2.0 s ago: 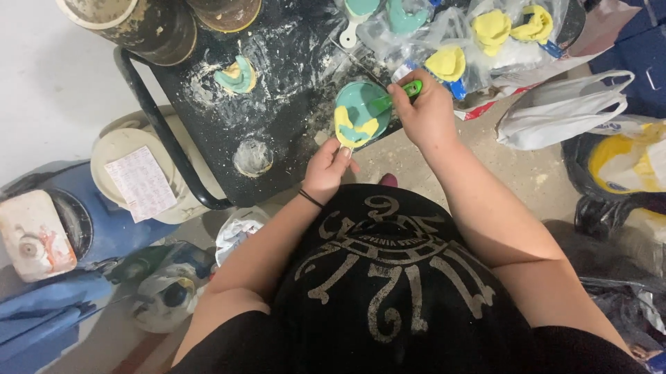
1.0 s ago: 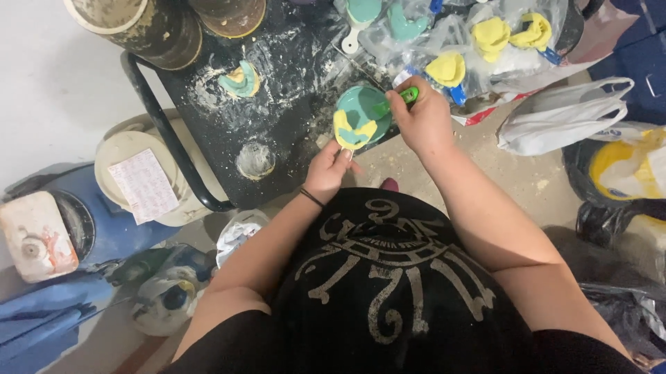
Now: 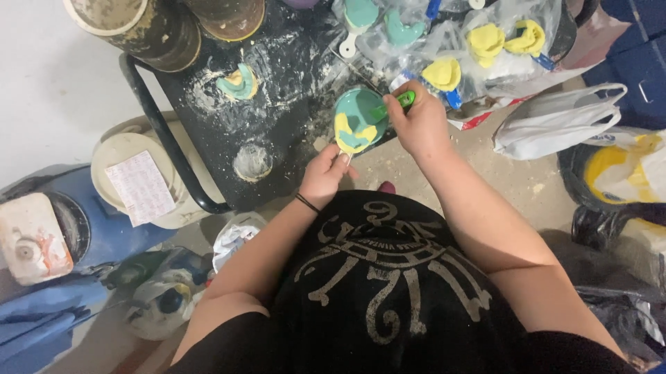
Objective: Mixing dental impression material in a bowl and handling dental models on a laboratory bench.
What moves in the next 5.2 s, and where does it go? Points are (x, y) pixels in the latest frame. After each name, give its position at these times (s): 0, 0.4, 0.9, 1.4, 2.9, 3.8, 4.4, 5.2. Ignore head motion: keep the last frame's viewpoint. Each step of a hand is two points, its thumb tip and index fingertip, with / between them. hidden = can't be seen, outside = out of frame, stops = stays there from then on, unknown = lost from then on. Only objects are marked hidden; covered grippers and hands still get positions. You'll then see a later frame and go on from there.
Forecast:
yellow dental impression tray: (354, 136) (355, 138) (352, 136) (346, 133) (347, 122) (348, 118) (346, 127) (354, 133)
green spatula: (392, 105) (392, 107) (391, 108) (391, 112) (403, 130) (393, 123) (410, 97) (395, 109)
left hand: (346, 154)/(351, 155) (347, 155)/(353, 155) (344, 154)/(351, 155) (338, 152)/(344, 152) (340, 143)/(344, 149) (347, 139)/(350, 145) (340, 146)/(345, 151) (347, 150)/(354, 150)
right hand: (388, 99)/(396, 100) (389, 99)/(395, 101) (389, 101)/(397, 101) (382, 112)/(389, 107) (406, 140)/(416, 126) (396, 123)/(401, 116) (418, 91)/(422, 90) (395, 98)/(399, 102)

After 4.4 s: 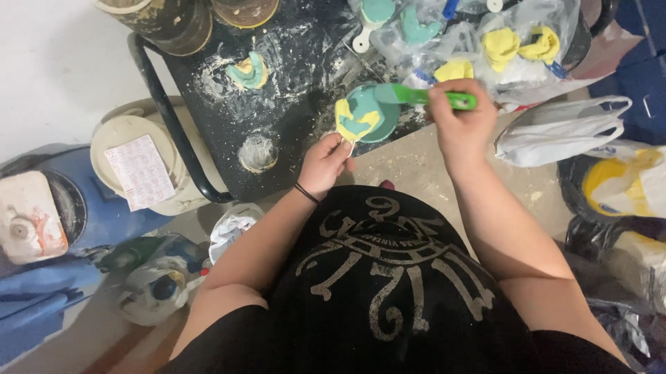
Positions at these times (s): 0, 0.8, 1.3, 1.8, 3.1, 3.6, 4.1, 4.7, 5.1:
green spatula: (425, 97) (406, 108) stops
right hand: (433, 91)/(437, 91) (407, 97)/(411, 101) stops

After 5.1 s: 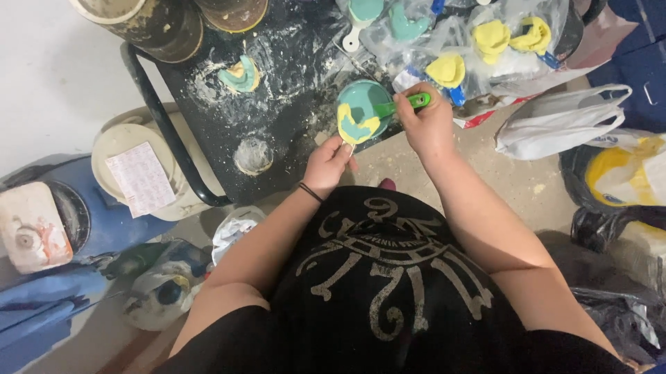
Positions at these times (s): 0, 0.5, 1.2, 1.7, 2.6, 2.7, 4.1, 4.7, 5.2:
yellow dental impression tray: (357, 128) (357, 126) (356, 126) (357, 127) (331, 112) (329, 112) (357, 114) stops
green spatula: (400, 106) (400, 105) (401, 106) (400, 105) (395, 125) (399, 125) (415, 102) (414, 92) (385, 119)
left hand: (349, 144)/(356, 147) (348, 145)/(356, 146) (349, 144)/(354, 145) (349, 144)/(356, 145) (333, 131)/(339, 128) (331, 131)/(338, 128) (350, 137)/(350, 149) (350, 130)/(355, 135) (364, 134)/(366, 138)
right hand: (397, 96)/(402, 99) (398, 96)/(404, 99) (397, 97)/(404, 99) (398, 96)/(404, 98) (390, 127)/(394, 116) (400, 124)/(399, 117) (443, 88)/(432, 91) (444, 79)/(438, 75) (379, 127)/(383, 118)

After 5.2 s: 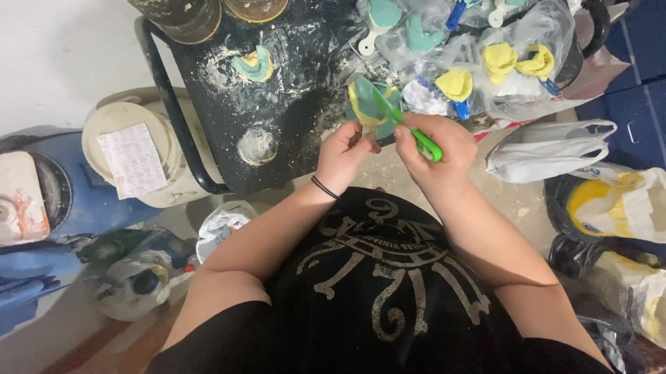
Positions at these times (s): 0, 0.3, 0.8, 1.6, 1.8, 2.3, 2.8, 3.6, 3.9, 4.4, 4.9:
yellow dental impression tray: (368, 109) (369, 109) (368, 110) (367, 105) (365, 106) (362, 113) (364, 113) (362, 122) stops
green spatula: (400, 118) (398, 117) (400, 130) (415, 126) (431, 122) (449, 127) (441, 123) (414, 117) stops
left hand: (374, 133)/(375, 138) (375, 136)/(377, 138) (373, 134)/(374, 136) (373, 132)/(373, 137) (369, 133)/(371, 136) (359, 138)/(363, 138) (355, 135)/(358, 138) (353, 143)/(356, 146) stops
right hand: (393, 125)/(398, 117) (394, 124)/(398, 115) (401, 145)/(405, 137) (417, 132)/(428, 123) (435, 127)/(447, 120) (463, 128)/(466, 129) (461, 123)/(461, 119) (410, 118)/(413, 110) (413, 107)/(409, 106) stops

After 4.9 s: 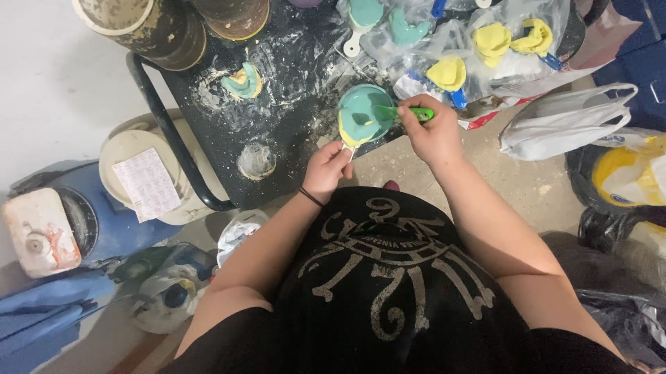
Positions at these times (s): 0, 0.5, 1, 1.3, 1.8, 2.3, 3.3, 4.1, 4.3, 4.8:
yellow dental impression tray: (357, 129) (357, 129) (357, 128) (358, 129) (357, 128) (357, 126) (356, 119) (352, 122) (354, 130) (331, 107)
green spatula: (402, 113) (402, 113) (400, 114) (401, 113) (401, 114) (401, 114) (407, 94) (405, 81) (407, 82) (407, 100)
left hand: (350, 149)/(354, 155) (350, 151)/(355, 157) (348, 148)/(352, 155) (349, 149)/(354, 156) (348, 149)/(352, 157) (346, 145)/(350, 154) (338, 132)/(330, 147) (330, 133)/(318, 141) (333, 134)/(317, 142) (318, 126)/(325, 132)
right hand: (406, 105)/(402, 106) (404, 107)/(402, 108) (404, 107)/(403, 107) (405, 105)/(401, 106) (402, 108)/(401, 107) (400, 111)/(402, 108) (406, 99)/(402, 89) (405, 88)/(401, 78) (409, 86)/(403, 76) (407, 105)/(404, 95)

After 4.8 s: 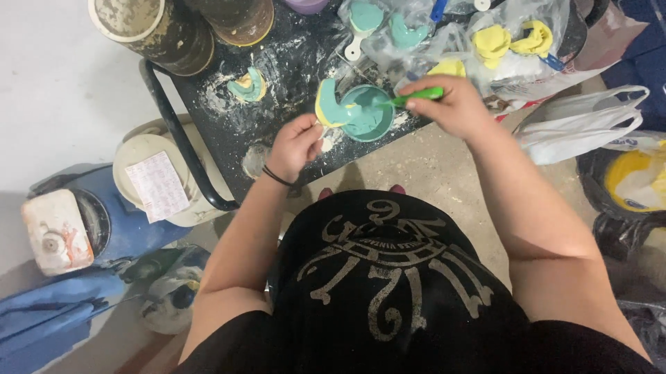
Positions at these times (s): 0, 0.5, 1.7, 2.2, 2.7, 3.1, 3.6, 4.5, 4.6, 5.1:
yellow dental impression tray: (332, 108) (341, 108) (325, 111) (356, 114) (355, 116) (352, 112) (349, 109) (347, 105) (348, 104) (354, 107)
green spatula: (405, 100) (409, 110) (409, 117) (417, 111) (423, 120) (430, 114) (432, 104) (404, 110) (401, 111) (416, 93)
left hand: (319, 127)/(326, 133) (323, 124)/(328, 130) (318, 132)/(324, 131) (342, 133)/(348, 137) (347, 137)/(350, 142) (346, 134)/(350, 138) (343, 130)/(352, 129) stops
right hand: (405, 105)/(402, 95) (411, 114)/(409, 101) (432, 106)/(420, 113) (420, 121)/(430, 103) (426, 134)/(435, 117) (447, 124)/(454, 109) (446, 112)/(452, 98) (404, 125)/(413, 108) (402, 124)/(410, 107) (422, 94)/(426, 85)

